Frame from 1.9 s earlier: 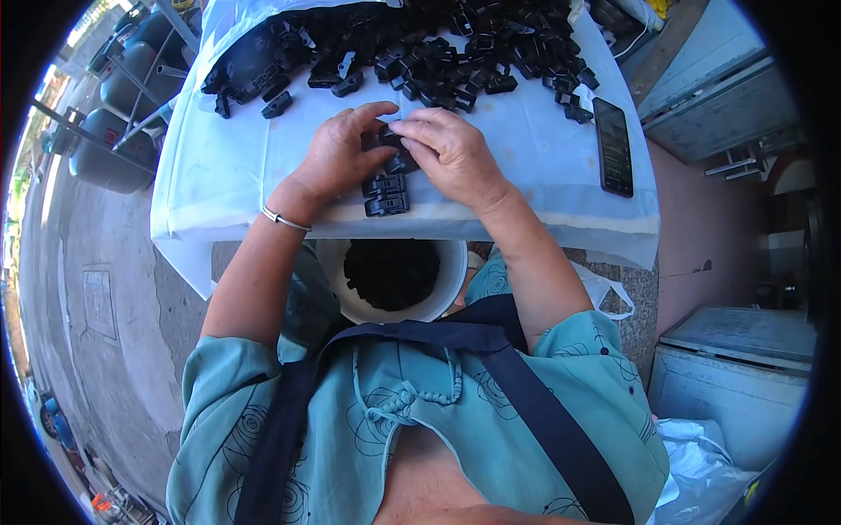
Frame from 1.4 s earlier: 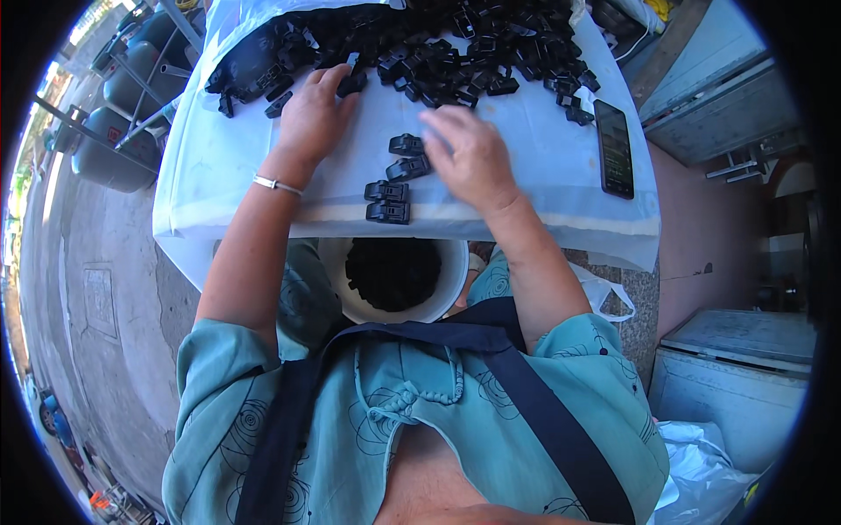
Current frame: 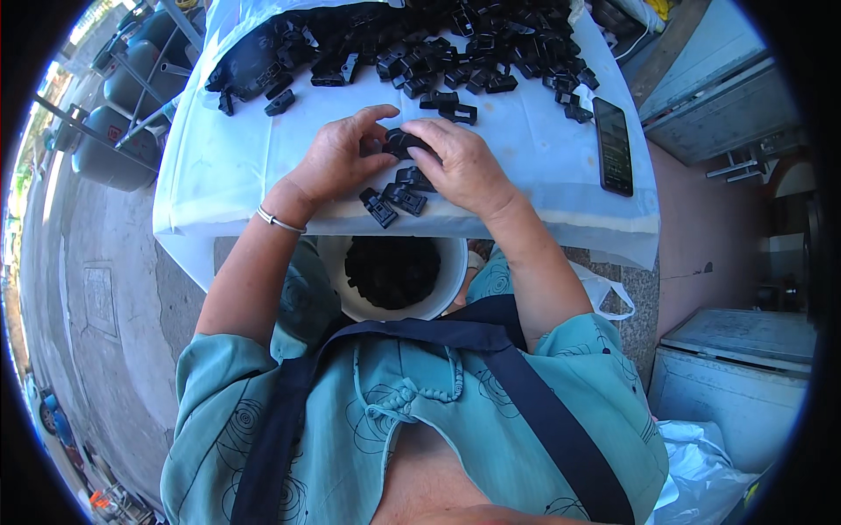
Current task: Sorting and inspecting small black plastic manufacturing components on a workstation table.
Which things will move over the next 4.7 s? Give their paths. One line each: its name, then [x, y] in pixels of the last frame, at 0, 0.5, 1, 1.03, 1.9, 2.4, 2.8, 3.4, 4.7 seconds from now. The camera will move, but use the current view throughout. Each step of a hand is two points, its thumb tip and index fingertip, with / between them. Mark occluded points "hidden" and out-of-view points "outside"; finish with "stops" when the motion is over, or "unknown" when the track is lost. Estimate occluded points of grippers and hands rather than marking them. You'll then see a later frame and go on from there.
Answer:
black plastic buckle: [403, 198] [403, 198] [403, 198] [403, 198] [407, 219] hidden hidden hidden hidden
black plastic buckle: [398, 142] [403, 147] [399, 149] [400, 149] [417, 161] [416, 186] [414, 211] stops
black plastic buckle: hidden hidden hidden hidden hidden hidden [383, 108] [391, 142] [384, 166]
black plastic buckle frame: [457, 113] [457, 113] [457, 113] [457, 113] [457, 113] [457, 113] [465, 122] [449, 144] hidden
left hand: [389, 161]/[396, 115] [385, 154]/[387, 115] [366, 41]/[352, 14] [367, 46]/[355, 19] [428, 196]/[409, 123] [375, 163]/[369, 134] [390, 144]/[395, 115] [387, 138]/[389, 124] [372, 163]/[381, 127]
right hand: [416, 149]/[405, 122] [420, 161]/[401, 142] [414, 169]/[393, 147] [414, 169]/[393, 147] [427, 156]/[416, 124] [392, 99]/[383, 122] [473, 124]/[473, 99] [465, 130]/[471, 124] [394, 186]/[392, 154]

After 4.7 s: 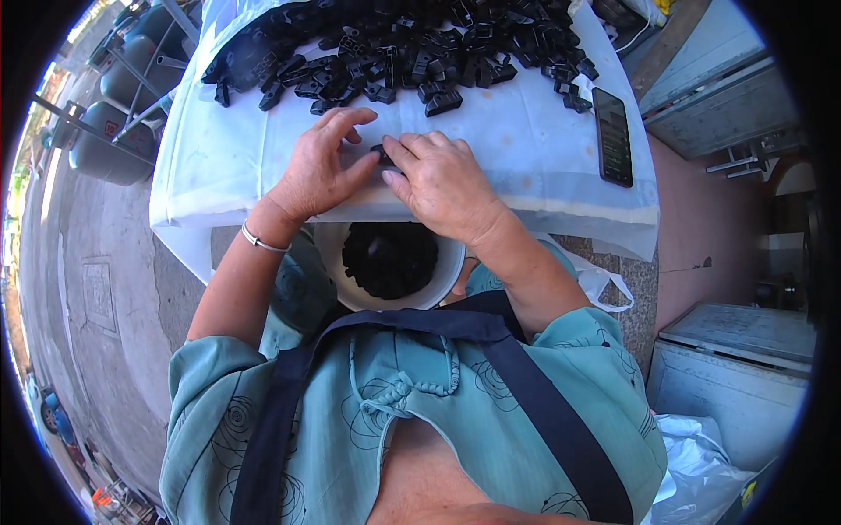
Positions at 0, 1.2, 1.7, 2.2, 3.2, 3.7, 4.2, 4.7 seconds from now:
black plastic buckle: [381, 154] [389, 198] stops
black plastic buckle: hidden [383, 136] [394, 176] stops
black plastic buckle: hidden hidden [327, 88] [373, 120] [382, 128] [380, 139] [412, 170] [412, 170]
black plastic buckle: hidden hidden hidden hidden [330, 104] [340, 106] [362, 118] [395, 140]
black plastic buckle frame: hidden hidden hidden hidden hidden hidden [466, 85] [443, 90]
left hand: [369, 153]/[379, 117] [381, 152]/[391, 100] [332, 96]/[325, 72] [364, 116]/[356, 108] [377, 143]/[375, 108] [333, 115]/[334, 95] [358, 129]/[356, 110] [386, 149]/[389, 119]
right hand: [392, 176]/[389, 144] [403, 145]/[388, 126] [421, 116]/[419, 95] [439, 129]/[430, 110] [403, 140]/[383, 128] [402, 155]/[387, 134] [453, 87]/[458, 77] [444, 100]/[447, 70]

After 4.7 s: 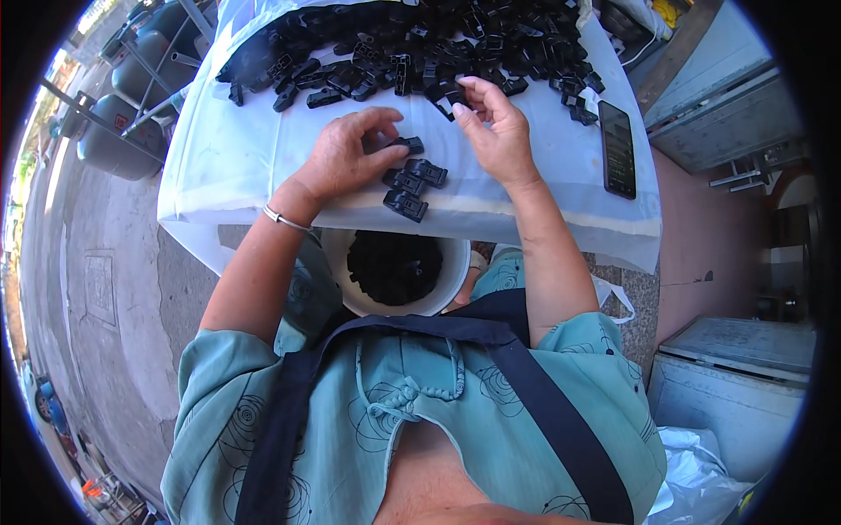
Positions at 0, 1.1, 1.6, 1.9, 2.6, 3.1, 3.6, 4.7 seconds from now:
black plastic buckle: [405, 146] [405, 147] [405, 147] [407, 144] [406, 164] stops
black plastic buckle: hidden hidden hidden hidden [364, 85] [375, 118] [383, 131] [410, 147]
black plastic buckle frame: [453, 98] [456, 87] [453, 106] [433, 136] hidden hidden hidden hidden
left hand: [395, 154]/[400, 125] [445, 93]/[437, 86] [397, 98]/[400, 65] [390, 154]/[396, 108] [364, 95]/[361, 69] [353, 122]/[364, 103] [395, 141]/[395, 93] [388, 135]/[398, 123]
right hand: [453, 108]/[457, 79] [455, 103]/[461, 76] [455, 115]/[452, 90] [429, 145]/[418, 124] [428, 133]/[433, 106] [466, 121]/[454, 97] [407, 138]/[390, 124] [498, 98]/[498, 72]

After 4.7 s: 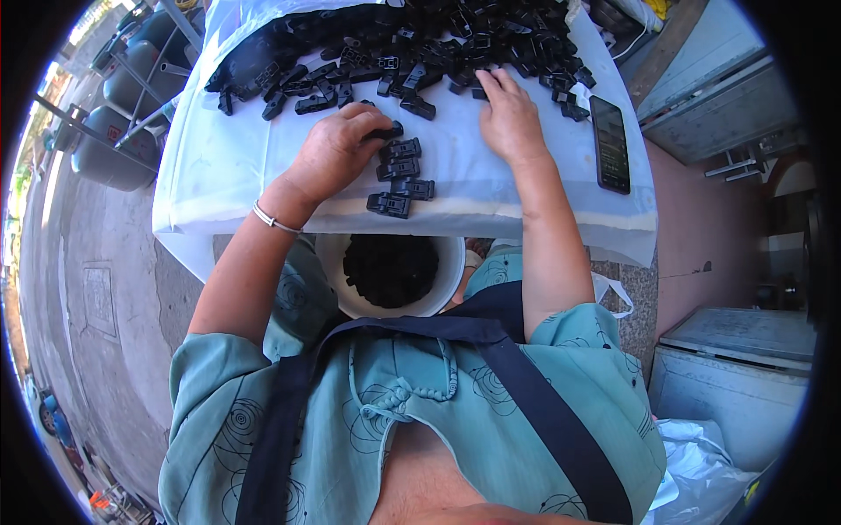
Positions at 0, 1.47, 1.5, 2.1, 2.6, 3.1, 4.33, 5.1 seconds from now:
black plastic buckle: [385, 131] [395, 149] [397, 150] [389, 152] [409, 166] stops
black plastic buckle: hidden hidden hidden hidden hidden [404, 137] [407, 200] [407, 200]
black plastic buckle: hidden hidden hidden hidden hidden hidden [374, 114] [391, 128]
left hand: [377, 139]/[387, 128] [385, 155]/[389, 133] [385, 156]/[391, 134] [384, 165]/[389, 116] [407, 114]/[416, 94] [390, 152]/[393, 108] [371, 122]/[380, 89] [401, 149]/[401, 96]
right hand: [487, 97]/[486, 71] [456, 131]/[457, 105] [456, 129]/[458, 103] [406, 162]/[388, 139] [443, 107]/[440, 91] [433, 138]/[420, 114] [453, 119]/[457, 111] [412, 141]/[396, 125]

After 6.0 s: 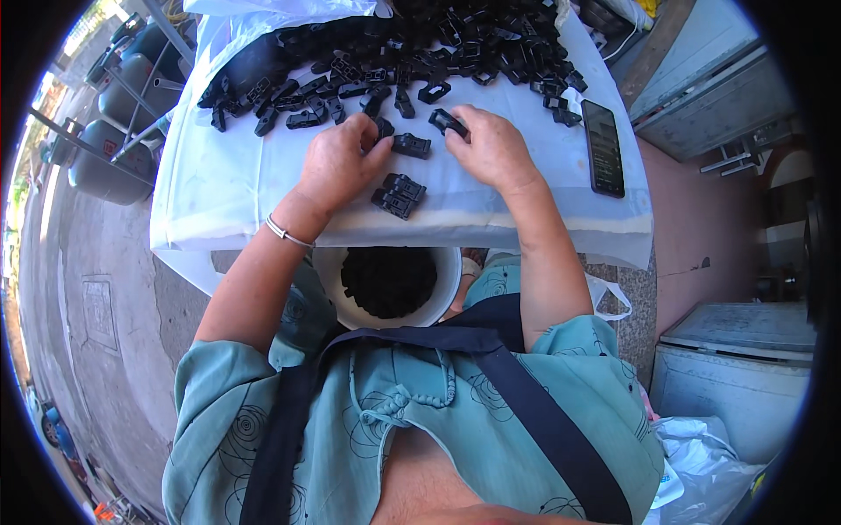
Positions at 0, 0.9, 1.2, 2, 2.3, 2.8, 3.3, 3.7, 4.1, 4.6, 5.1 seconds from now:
black plastic buckle: [381, 130] [379, 134] [397, 146] [428, 190] stops
black plastic buckle: hidden [404, 102] [404, 102] [404, 105] [416, 130] [403, 142] [407, 143] [426, 145] [420, 157] [394, 192] [394, 192]
left hand: [384, 143]/[369, 135] [366, 143]/[380, 122] [386, 158]/[394, 117] [387, 107]/[407, 93] [401, 139]/[412, 122] [395, 153]/[400, 119] [403, 156]/[403, 116] [419, 168]/[425, 142] [417, 182]/[424, 160] [377, 179]/[377, 150] [368, 150]/[365, 131]
right hand: [449, 130]/[446, 109] [425, 145]/[422, 119] [414, 171]/[398, 143] [426, 122]/[419, 93] [449, 117]/[452, 103] [457, 137]/[452, 113] [414, 162]/[406, 138] [564, 38]/[575, 36] [479, 40]/[491, 31] [425, 129]/[421, 115] [416, 146]/[428, 149]

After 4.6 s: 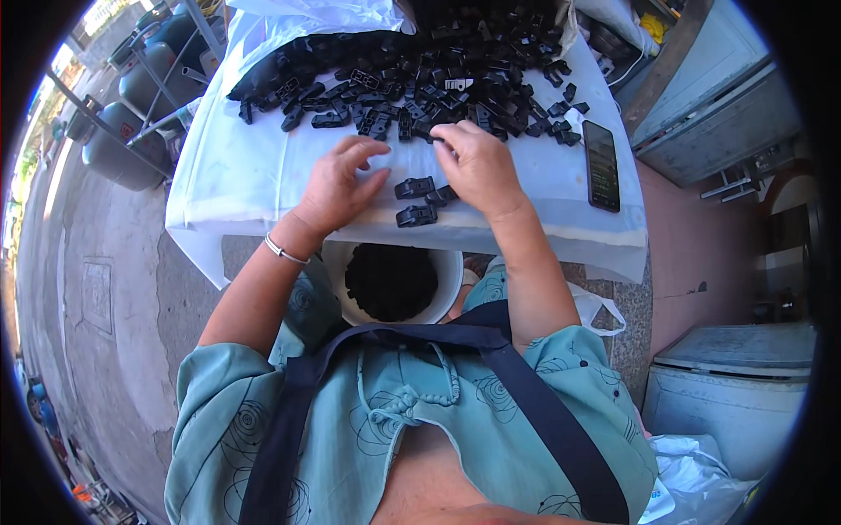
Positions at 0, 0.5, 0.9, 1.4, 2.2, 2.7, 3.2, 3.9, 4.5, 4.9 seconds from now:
black plastic buckle: [414, 188] [414, 188] [414, 188] [414, 188] [414, 188] [414, 188] [414, 188] [391, 193] hidden hidden
black plastic buckle: hidden [380, 148] [385, 139] [385, 134] [375, 153] [377, 151] [382, 149] [389, 146] [394, 168] [397, 180]
left hand: [391, 182]/[393, 155] [384, 156]/[382, 137] [385, 154]/[385, 141] [380, 132]/[377, 118] [385, 158]/[383, 142] [375, 161]/[372, 140] [378, 157]/[375, 137] [383, 154]/[385, 130] [389, 181]/[398, 137] [389, 135]/[412, 119]
right hand: [438, 139]/[436, 126] [429, 155]/[439, 159] [459, 155]/[451, 136] [427, 158]/[423, 138] [447, 161]/[436, 147] [416, 185]/[404, 166] [451, 186]/[451, 167] [406, 188]/[392, 159] [409, 176]/[396, 161] [419, 187]/[401, 170]

